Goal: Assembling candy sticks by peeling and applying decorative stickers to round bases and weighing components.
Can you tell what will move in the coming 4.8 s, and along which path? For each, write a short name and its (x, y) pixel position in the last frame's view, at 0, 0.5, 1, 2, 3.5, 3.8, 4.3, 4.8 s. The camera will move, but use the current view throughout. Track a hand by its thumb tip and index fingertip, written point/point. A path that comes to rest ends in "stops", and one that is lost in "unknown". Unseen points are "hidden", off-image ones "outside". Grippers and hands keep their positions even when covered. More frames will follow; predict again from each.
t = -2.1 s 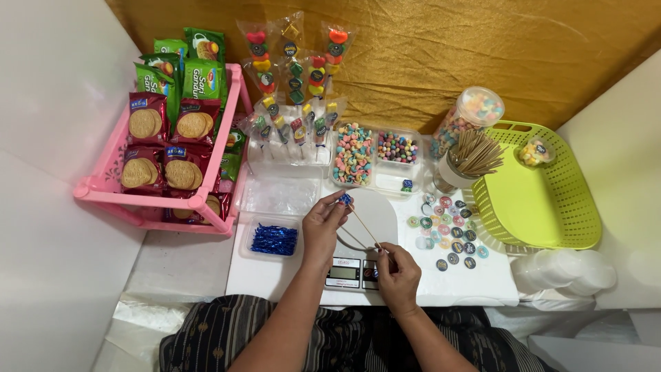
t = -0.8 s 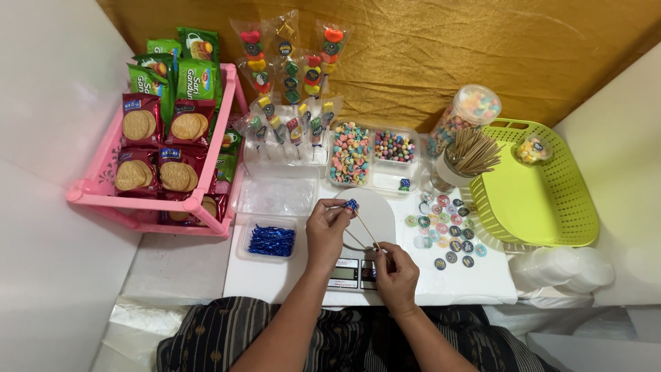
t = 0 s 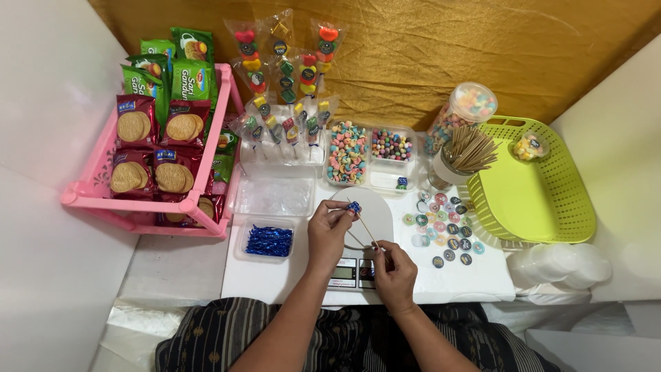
wooden skewer: (366, 227) (366, 226) (368, 226) (366, 215) hidden hidden (359, 212) (358, 213)
green wrapped candy: (401, 187) (401, 187) (401, 187) hidden hidden hidden (414, 181) (414, 186)
left hand: (352, 214)/(348, 209) (354, 218)/(352, 210) (356, 219)/(353, 211) (401, 188)/(412, 182) (405, 190)/(412, 182) (405, 187)/(416, 179) (410, 182)/(418, 177) (406, 194)/(417, 184)

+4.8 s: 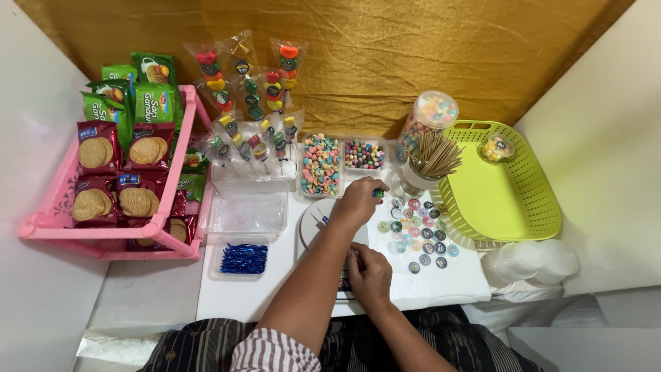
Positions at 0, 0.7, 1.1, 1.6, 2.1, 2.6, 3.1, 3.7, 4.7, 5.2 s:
wooden skewer: (328, 224) (335, 234) (337, 232) (333, 238) (328, 244) stops
blue wrapped candy: (325, 220) (327, 221) (327, 222) (327, 229) (320, 238) stops
green wrapped candy: (380, 194) (337, 187) (304, 227) (301, 223) (300, 223) (299, 223) (303, 223) (304, 225) stops
blue wrapped candy: (376, 192) hidden hidden hidden (301, 241) (303, 241) (308, 241) (305, 242) (308, 243) (311, 244)
left hand: (375, 202)/(385, 192) (338, 196)/(340, 177) (306, 234)/(303, 221) (301, 228)/(301, 218) (298, 225)/(299, 219) (299, 226)/(299, 219) (306, 228)/(303, 222) (303, 227)/(302, 221) (305, 229)/(304, 221) (308, 229)/(309, 223)
right hand: (351, 254)/(350, 247) (349, 253)/(348, 246) (350, 254)/(350, 246) (352, 259)/(349, 254) stops

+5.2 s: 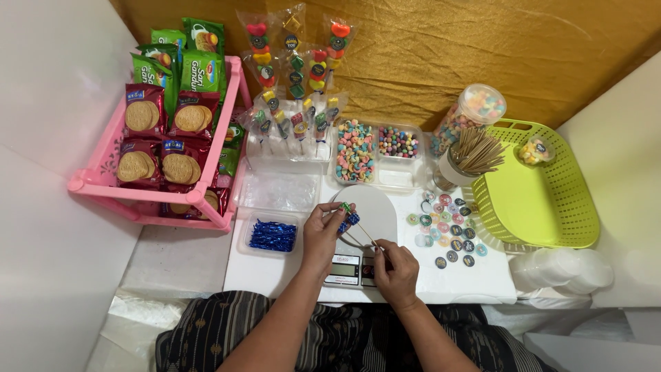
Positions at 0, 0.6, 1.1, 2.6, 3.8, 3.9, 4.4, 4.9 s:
blue wrapped candy: (343, 226) (341, 227) (341, 227) (344, 231) (332, 208) (329, 204) (332, 208) (335, 210)
left hand: (342, 212)/(342, 206) (342, 214)/(344, 209) (344, 215)/(347, 211) (349, 217)/(350, 216) (335, 216)/(333, 185) (332, 212)/(330, 182) (333, 212)/(336, 184) (334, 214)/(342, 189)

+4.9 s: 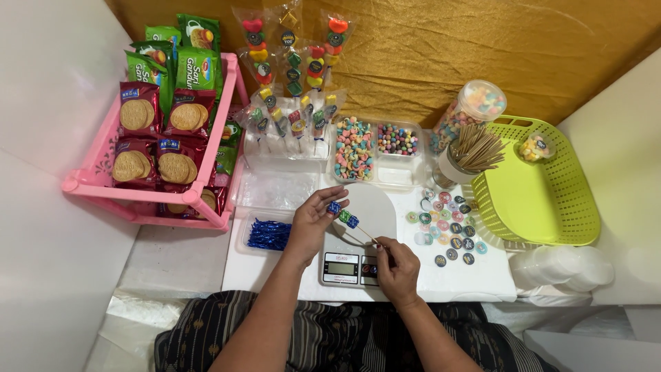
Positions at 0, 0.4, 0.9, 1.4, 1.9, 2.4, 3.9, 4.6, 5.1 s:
left hand: (333, 212)/(341, 187) (332, 212)/(339, 186) (332, 212)/(341, 186) (335, 216)/(345, 190) (337, 218)/(347, 191) (338, 218)/(350, 192) (344, 212)/(341, 194) (352, 216)/(353, 201) (346, 210)/(354, 202)

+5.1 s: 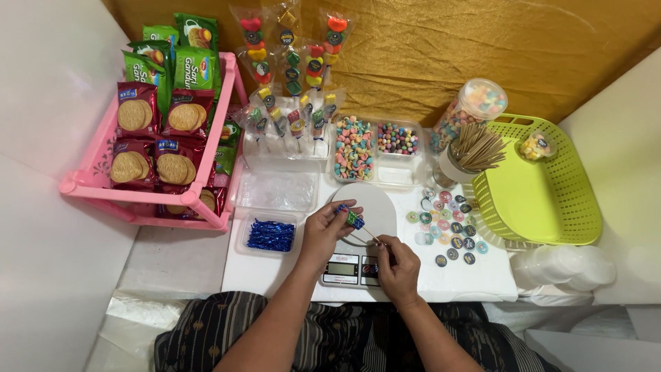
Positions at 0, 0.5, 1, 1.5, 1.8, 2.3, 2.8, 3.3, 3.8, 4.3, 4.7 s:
left hand: (346, 210)/(354, 202) (343, 207)/(352, 204) (346, 208)/(353, 205) (353, 217)/(349, 194) (360, 225)/(353, 198) (352, 218)/(359, 212) (345, 209)/(358, 211) (354, 219)/(359, 208) (338, 206)/(355, 205) (342, 208)/(358, 209) (344, 208)/(359, 208)

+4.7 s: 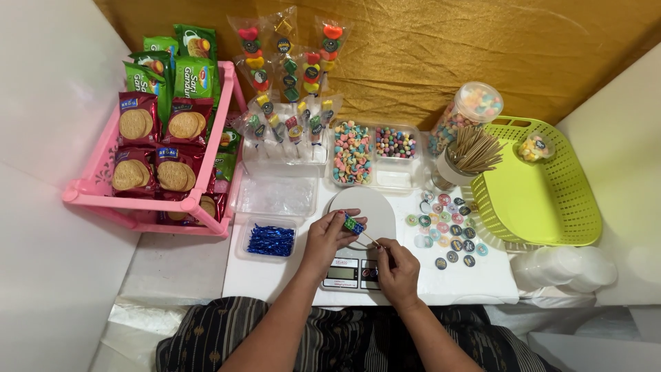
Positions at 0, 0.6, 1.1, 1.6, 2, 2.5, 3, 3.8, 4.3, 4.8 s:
wooden skewer: (362, 232) (369, 217) (370, 215) (369, 215) (370, 215) (370, 218) (370, 218) (369, 217) (368, 217) (376, 213)
blue wrapped candy: (357, 228) (362, 211) (363, 208) (362, 209) (363, 210) (358, 209) (358, 209) (359, 210) (360, 210) (368, 207)
green wrapped candy: (350, 224) (353, 207) (355, 204) (354, 205) (356, 204) (351, 205) (351, 205) (352, 205) (353, 205) (359, 203)
blue wrapped candy: (344, 218) (346, 202) (347, 199) (347, 201) (349, 200) (346, 201) (344, 201) (344, 201) (345, 200) (351, 197)
clear plastic sleeve: hidden hidden hidden hidden hidden (269, 194) (267, 195) (301, 212) stops
left hand: (342, 213)/(357, 212) (332, 208)/(337, 198) (337, 216)/(337, 200) (339, 217)/(338, 199) (341, 219)/(339, 201) (294, 209)/(299, 196) (285, 211)/(288, 200) (314, 208)/(308, 209) (317, 207)/(309, 207) (310, 202)/(302, 210)
right hand: (380, 249)/(376, 243) (389, 228)/(382, 226) (389, 224)/(384, 222) (388, 226)/(381, 220) (389, 228)/(382, 219) (300, 192)/(294, 188) (295, 194)/(291, 186) (345, 210)/(345, 196) (393, 238)/(389, 229) (401, 233)/(398, 227)

